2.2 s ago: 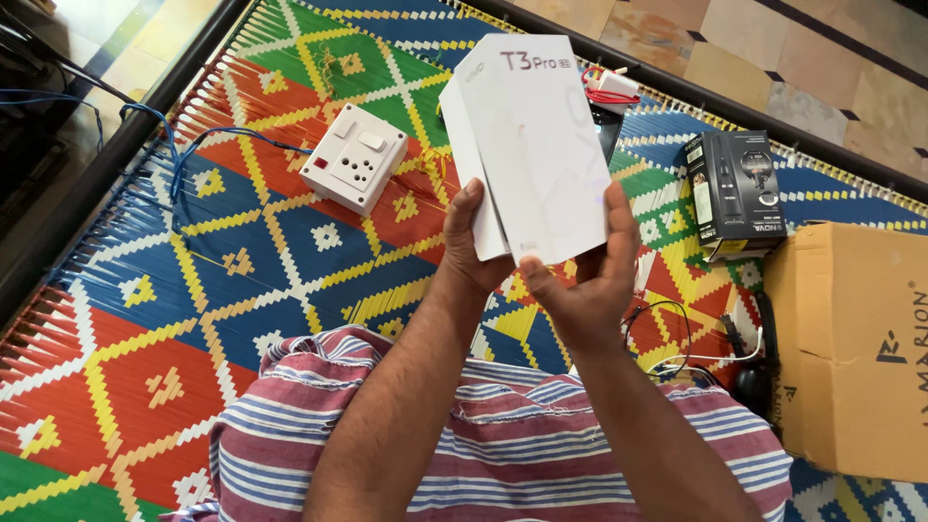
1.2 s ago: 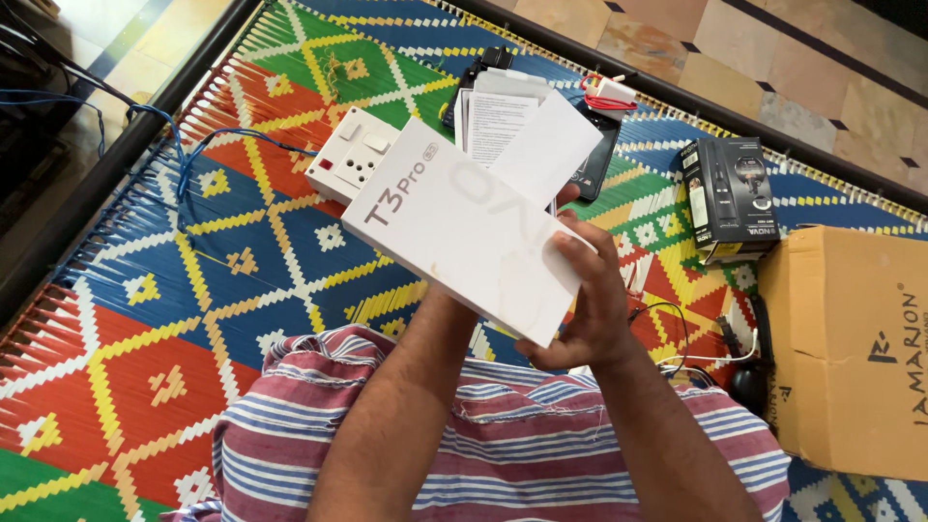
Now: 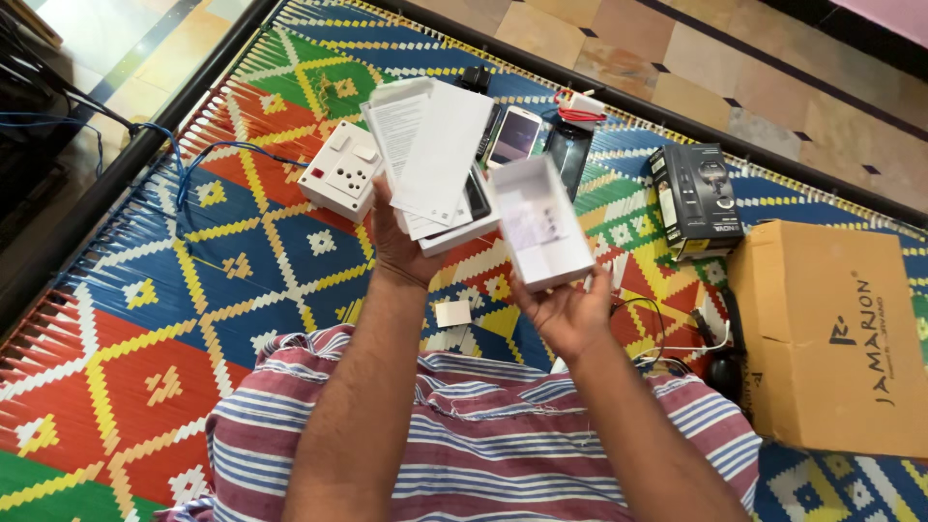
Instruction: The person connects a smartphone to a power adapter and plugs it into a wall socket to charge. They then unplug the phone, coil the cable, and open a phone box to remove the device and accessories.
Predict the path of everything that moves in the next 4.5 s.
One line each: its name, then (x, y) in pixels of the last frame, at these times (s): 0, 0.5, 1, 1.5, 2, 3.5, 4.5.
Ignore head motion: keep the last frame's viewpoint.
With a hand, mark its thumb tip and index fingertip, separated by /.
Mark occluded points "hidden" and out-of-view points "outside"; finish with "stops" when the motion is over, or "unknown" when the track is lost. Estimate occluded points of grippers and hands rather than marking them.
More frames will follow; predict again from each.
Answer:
white T3 Pro box lid: (539, 222) (527, 271) (546, 256) stops
white phone box base: (431, 168) (427, 171) (437, 167) (450, 200) (451, 200) (454, 203) (493, 230)
long white paper envelope: (442, 152) (445, 150) (456, 148) (469, 186) (470, 186) (519, 238) (541, 288)
printed paper leaflet: (406, 149) (402, 149) (413, 144) (429, 176) (433, 174) (454, 201) (500, 226)
small white square card: (452, 312) (452, 312) (452, 312) (452, 312) (452, 312) (452, 312) (541, 228)
large black smartphone: (474, 197) hidden hidden hidden hidden hidden (473, 248)
small printed paper slip: (541, 225) (518, 259) (506, 264) (514, 265) (523, 266) hidden hidden
left hand: (375, 184)/(434, 140) (396, 185)/(432, 151) (404, 178)/(442, 149) (417, 215)/(457, 191) (426, 214)/(463, 192) (435, 219)/(453, 192) (484, 240)/(490, 215)
right hand: (589, 259)/(543, 247) (582, 279)/(543, 283) (529, 281)/(512, 251) (518, 273)/(516, 260) (545, 239)/(563, 227) (500, 277)/(503, 258) (543, 240)/(548, 219)

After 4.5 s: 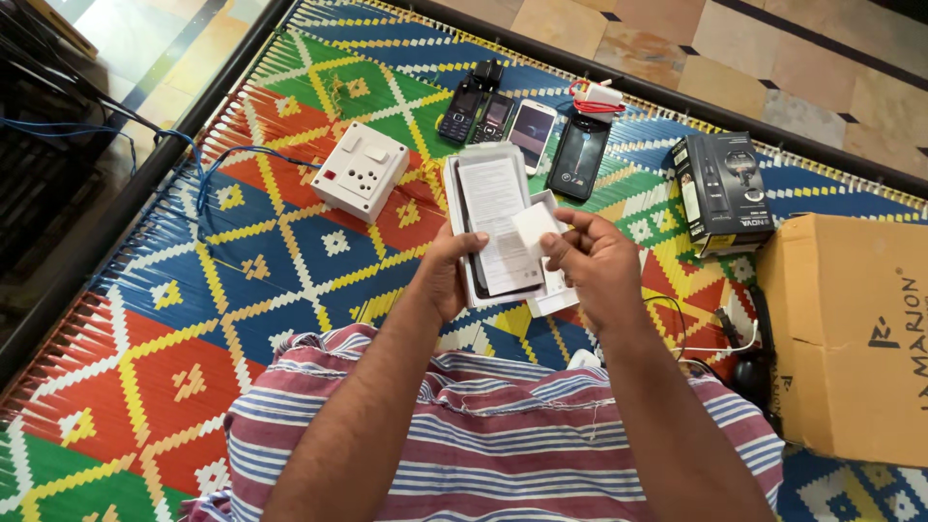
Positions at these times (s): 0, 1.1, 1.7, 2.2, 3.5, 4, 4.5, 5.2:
white phone box base: (493, 228) (483, 220) (490, 223) (495, 240) (482, 226) (475, 225) (473, 220) (482, 224)
printed paper leaflet: (500, 223) (487, 214) (499, 215) (499, 226) (525, 225) (574, 203) (572, 239) (547, 269)
small white square card: (535, 225) (555, 238) hidden hidden hidden hidden hidden hidden
translucent phone sleeve with label: hidden hidden (495, 266) (494, 264) (477, 209) (479, 213) (477, 210) (488, 214)
large black smartphone: (473, 246) (463, 244) (477, 261) (478, 264) (457, 240) (452, 235) (452, 230) (460, 231)
left hand: (483, 239)/(491, 212) (472, 231)/(482, 209) (483, 243)/(475, 200) (477, 235)/(466, 215) (469, 239)/(463, 217) (466, 247)/(450, 209) (463, 241)/(441, 209) (474, 246)/(451, 210)
right hand: (544, 237)/(551, 214) (548, 231)/(558, 216) (539, 243)/(544, 227) (545, 247)/(550, 247) (572, 261)/(574, 254) (614, 239)/(616, 235) (608, 260)/(604, 258) (611, 250)/(609, 244)

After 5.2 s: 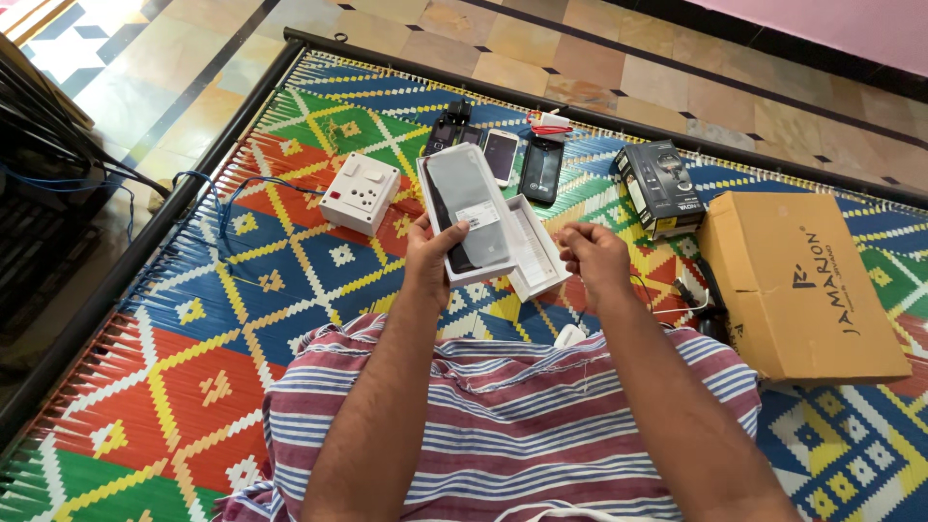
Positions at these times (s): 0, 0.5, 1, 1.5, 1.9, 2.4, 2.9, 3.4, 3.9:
white phone box base: (467, 215) (488, 223) (481, 223) (482, 226) (482, 226) (474, 224) (454, 231) (463, 235) (462, 239)
translucent phone sleeve with label: (471, 206) (497, 214) (501, 207) (514, 217) (507, 220) (516, 215) (532, 237) (523, 244) (521, 246)
large black smartphone: (450, 222) (466, 222) (464, 217) (473, 222) (470, 224) (471, 221) (455, 226) (464, 231) (464, 234)
left hand: (464, 226)/(439, 210) (488, 236)/(462, 218) (482, 236)/(456, 220) (482, 236)/(458, 219) (479, 233)/(457, 222) (468, 230)/(449, 223) (453, 233)/(436, 231) (463, 239)/(444, 237) (461, 243)/(443, 242)
right hand: (568, 233)/(566, 230) (525, 248)/(531, 242) (531, 247)/(531, 244) (539, 253)/(535, 238) (541, 249)/(533, 237) (551, 245)/(549, 232) (566, 263)/(566, 253) (562, 265)/(559, 257) (559, 267)/(556, 260)

